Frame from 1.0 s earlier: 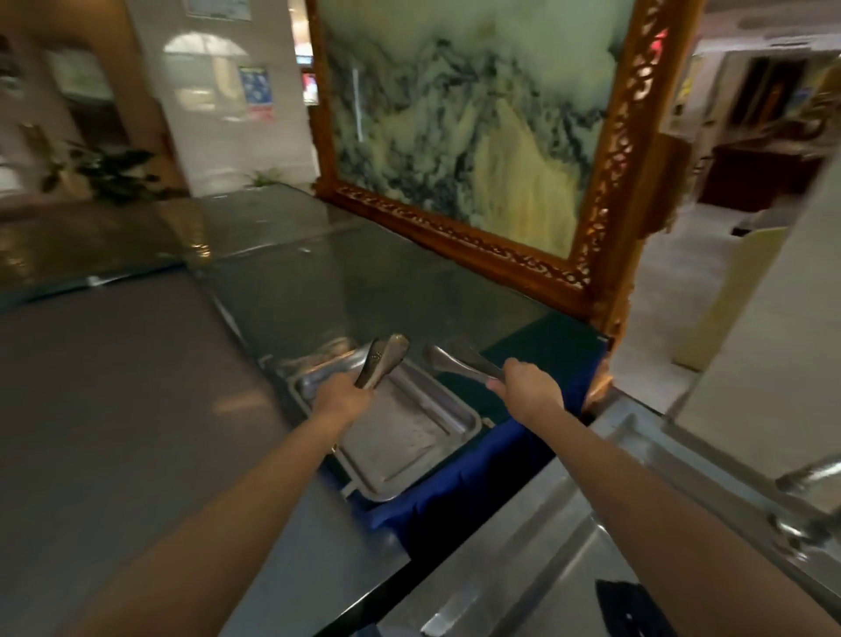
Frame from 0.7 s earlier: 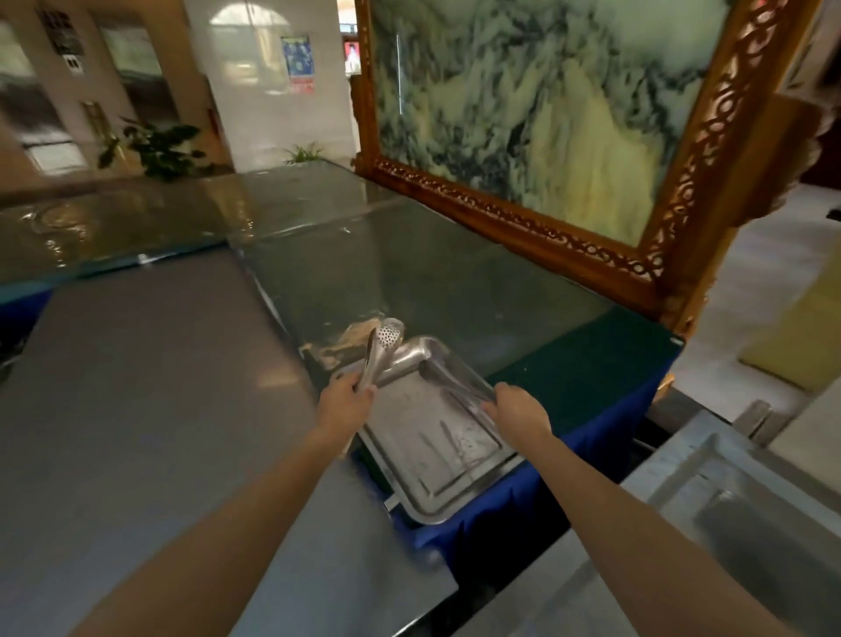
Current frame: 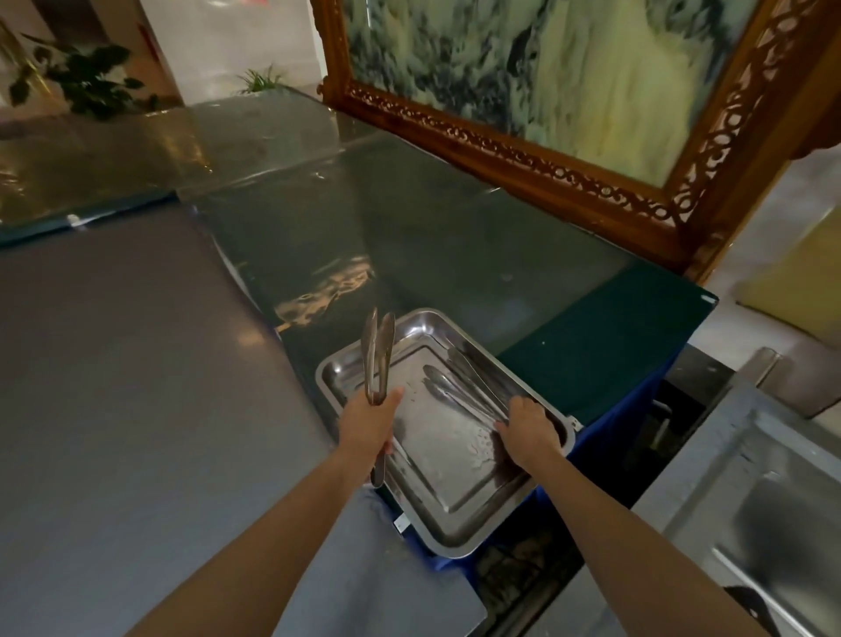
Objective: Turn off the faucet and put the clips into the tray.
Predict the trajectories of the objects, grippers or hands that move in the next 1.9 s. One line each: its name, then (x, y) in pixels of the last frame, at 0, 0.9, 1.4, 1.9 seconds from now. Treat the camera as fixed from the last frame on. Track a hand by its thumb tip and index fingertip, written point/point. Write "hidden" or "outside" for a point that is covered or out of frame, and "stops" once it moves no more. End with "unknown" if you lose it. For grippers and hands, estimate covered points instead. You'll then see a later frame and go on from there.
metal tongs with perforated tips: (377, 381) (415, 347) (416, 423) (422, 445)
steel serving tongs: (472, 399) (491, 416) stops
left hand: (400, 389)/(394, 409) (435, 357)/(449, 367) (391, 445)/(379, 425) (408, 450)/(378, 419)
right hand: (495, 417)/(514, 401) (437, 376)/(445, 363) (435, 448)/(448, 437) (444, 470)/(460, 441)

